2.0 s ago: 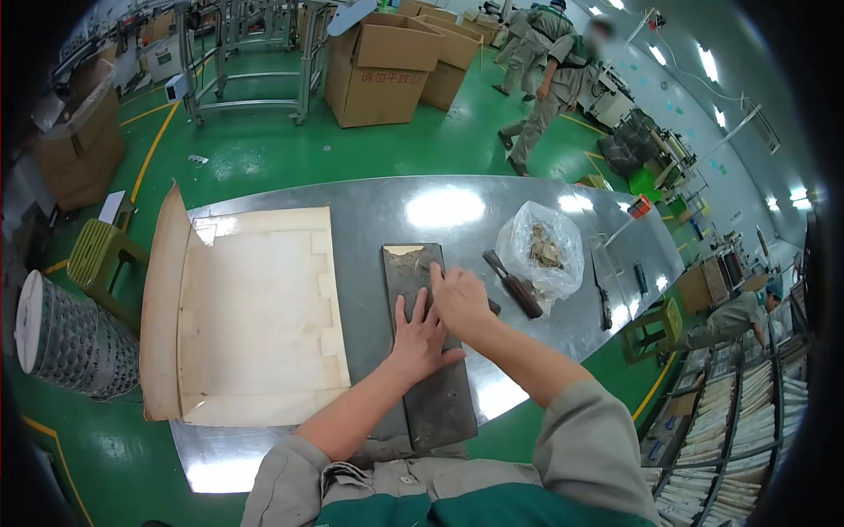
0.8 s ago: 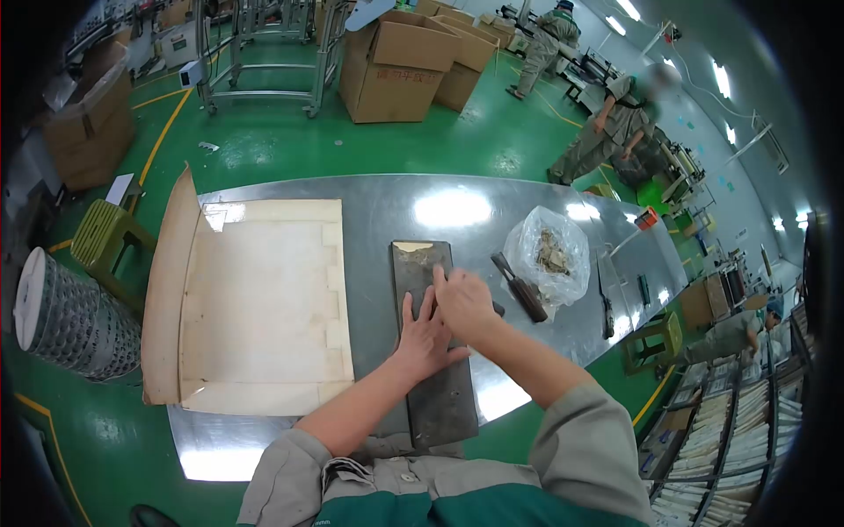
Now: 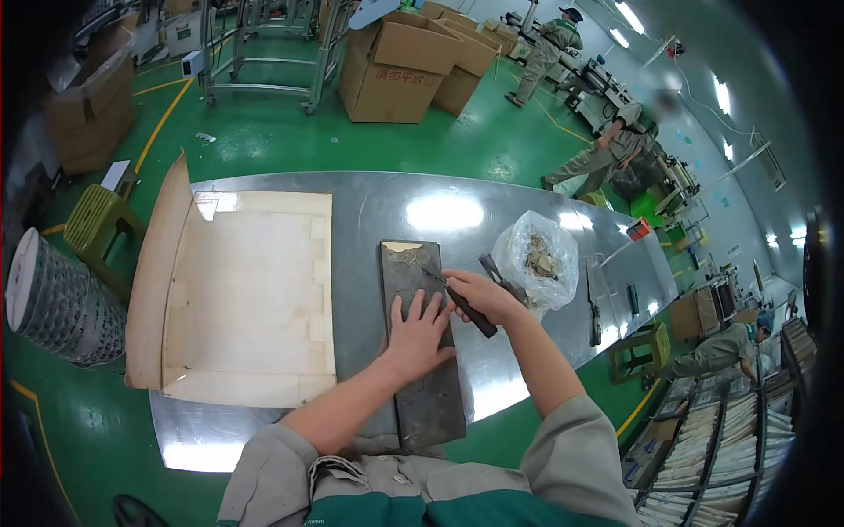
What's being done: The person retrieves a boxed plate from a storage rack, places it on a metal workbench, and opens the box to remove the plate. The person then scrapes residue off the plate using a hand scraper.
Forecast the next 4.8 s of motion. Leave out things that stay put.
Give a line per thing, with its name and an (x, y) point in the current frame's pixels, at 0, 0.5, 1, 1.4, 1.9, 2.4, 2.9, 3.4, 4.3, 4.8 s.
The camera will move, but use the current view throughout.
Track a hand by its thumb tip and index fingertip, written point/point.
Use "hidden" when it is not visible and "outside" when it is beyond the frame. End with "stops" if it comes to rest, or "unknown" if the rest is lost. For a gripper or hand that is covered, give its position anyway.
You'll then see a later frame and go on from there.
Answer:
hand scraper with dark handle: (460, 300) (471, 309) (451, 298) (450, 304) (445, 296) (442, 300) (445, 302) (441, 298) (440, 295) (440, 290)
right hand: (450, 281)/(444, 273) (449, 294)/(441, 278) (432, 288)/(427, 273) (434, 299)/(430, 284) (433, 291)/(428, 273) (428, 295)/(424, 276) (429, 296)/(422, 279) (427, 292)/(420, 278) (427, 291)/(423, 277) (424, 286)/(423, 269)

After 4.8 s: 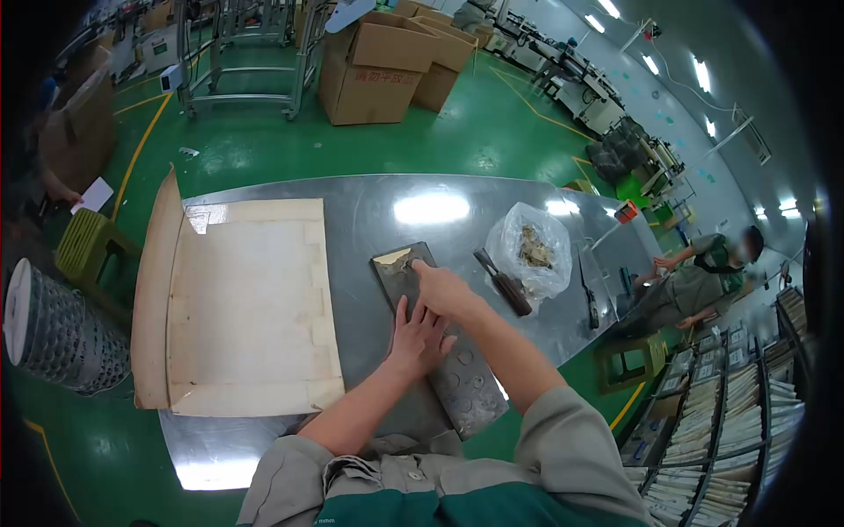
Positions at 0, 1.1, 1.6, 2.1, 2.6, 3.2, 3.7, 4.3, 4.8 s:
hand scraper with dark handle: (439, 287) (434, 287) (436, 293) (429, 296) (434, 307) (424, 308) stops
left hand: (451, 341)/(448, 309) (450, 333)/(447, 302) (449, 333)/(448, 303) (444, 334)/(444, 305) (456, 337)/(451, 307) (455, 343)/(453, 311) (449, 380)/(444, 319) (462, 370)/(450, 312) (463, 368)/(446, 313)
right hand: (423, 284)/(421, 268) (422, 293)/(420, 273) (420, 277)/(412, 268) (412, 275)/(408, 264) (415, 291)/(408, 280) (411, 289)/(406, 279) (410, 292)/(402, 279) (407, 301)/(401, 288) (407, 306)/(405, 297)

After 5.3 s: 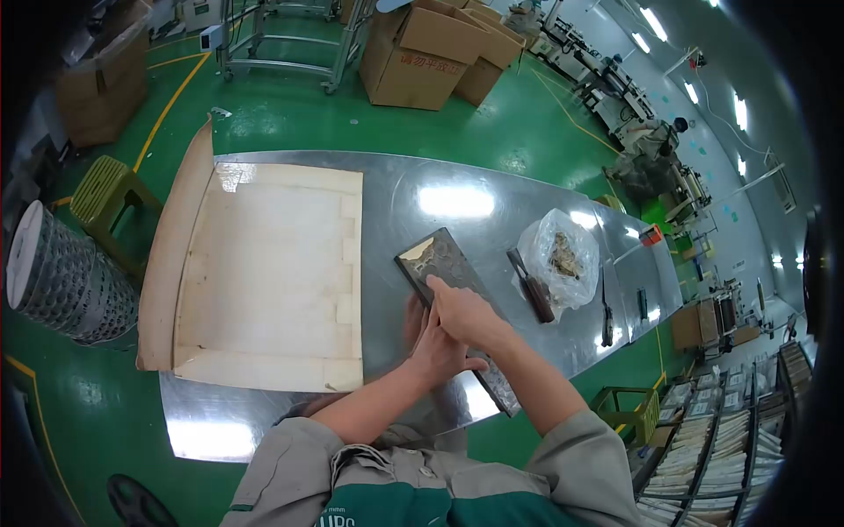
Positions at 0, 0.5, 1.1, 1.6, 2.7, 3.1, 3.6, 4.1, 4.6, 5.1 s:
hand scraper with dark handle: (455, 306) (453, 292) (456, 289) (455, 297) (443, 297) (448, 304) (446, 300) (443, 288) (449, 287) (461, 282)
right hand: (438, 298)/(434, 283) (438, 281)/(434, 269) (444, 279)/(441, 270) (442, 289)/(439, 273) (434, 289)/(428, 283) (435, 301)/(429, 289) (431, 288)/(424, 279) (430, 277)/(425, 269) (437, 280)/(431, 269) (443, 269)/(439, 259)

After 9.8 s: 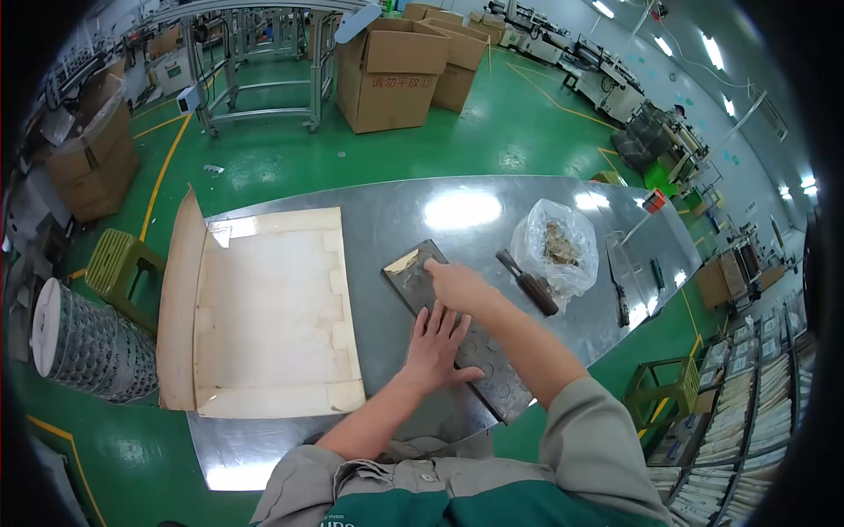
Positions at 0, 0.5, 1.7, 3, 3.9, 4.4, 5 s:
dark rectangular metal plate: (459, 329) (456, 329) (447, 333) (430, 340) (432, 341) (431, 339) (426, 333)
hand scraper with dark handle: (454, 283) (450, 279) (472, 288) (466, 291) (463, 289) (464, 288) (435, 268)
beige scrap of tape residue: (401, 263) (401, 263) (401, 263) (415, 252) (416, 248) (413, 245) (411, 256)
left hand: (479, 372)/(465, 314) (478, 373)/(464, 317) (469, 383)/(464, 324) (419, 252)/(415, 252) (422, 250)/(417, 249) (424, 246)/(416, 243) (414, 252)/(409, 252)
right hand: (440, 276)/(429, 268) (437, 271)/(432, 267) (449, 282)/(469, 250) (451, 292)/(469, 253) (448, 291)/(468, 254) (449, 292)/(470, 254) (430, 259)/(437, 254)

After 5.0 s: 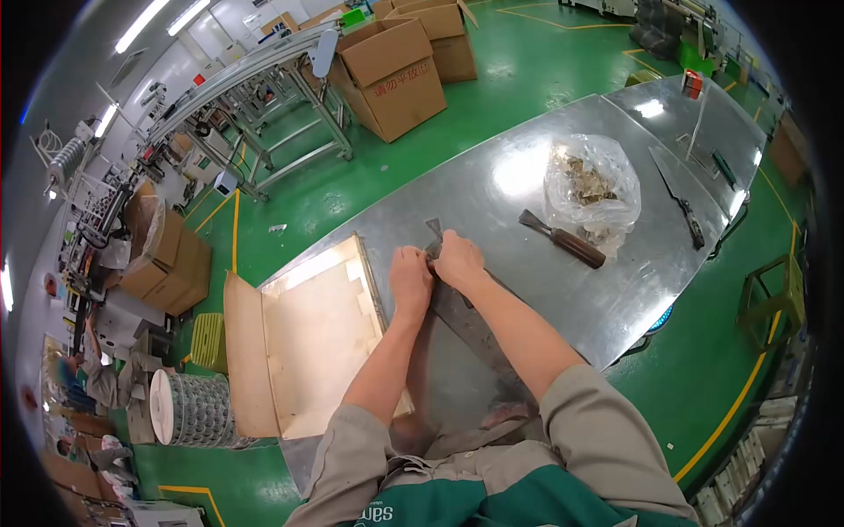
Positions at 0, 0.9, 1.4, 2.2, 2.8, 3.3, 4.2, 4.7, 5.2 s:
dark rectangular metal plate: (481, 321) (500, 317) (504, 313) (490, 323) (490, 323) (490, 323) (490, 323) (496, 325) (489, 307)
hand scraper with dark handle: (450, 261) (444, 261) (441, 262) (452, 261) (558, 256) (589, 243) (649, 346) (588, 404) (601, 312)
beige scrap of tape residue: (426, 257) (411, 267) (395, 280) (398, 317) (527, 256) (569, 227) (599, 185) hidden hidden
left hand: (423, 254)/(419, 255) (423, 262)/(403, 268) (404, 280)/(394, 269) (386, 316)/(396, 310) (519, 253)/(523, 253) (562, 220)/(562, 223) (598, 174)/(592, 172) (490, 339)/(504, 279) (494, 313)/(478, 278)
right hand: (441, 255)/(448, 246) (433, 261)/(442, 259) (420, 271)/(439, 254) (422, 248)/(433, 255) (532, 252)/(539, 252) (573, 234)/(576, 234) (631, 336)/(629, 327) (570, 412)/(594, 368) (588, 315)/(600, 312)

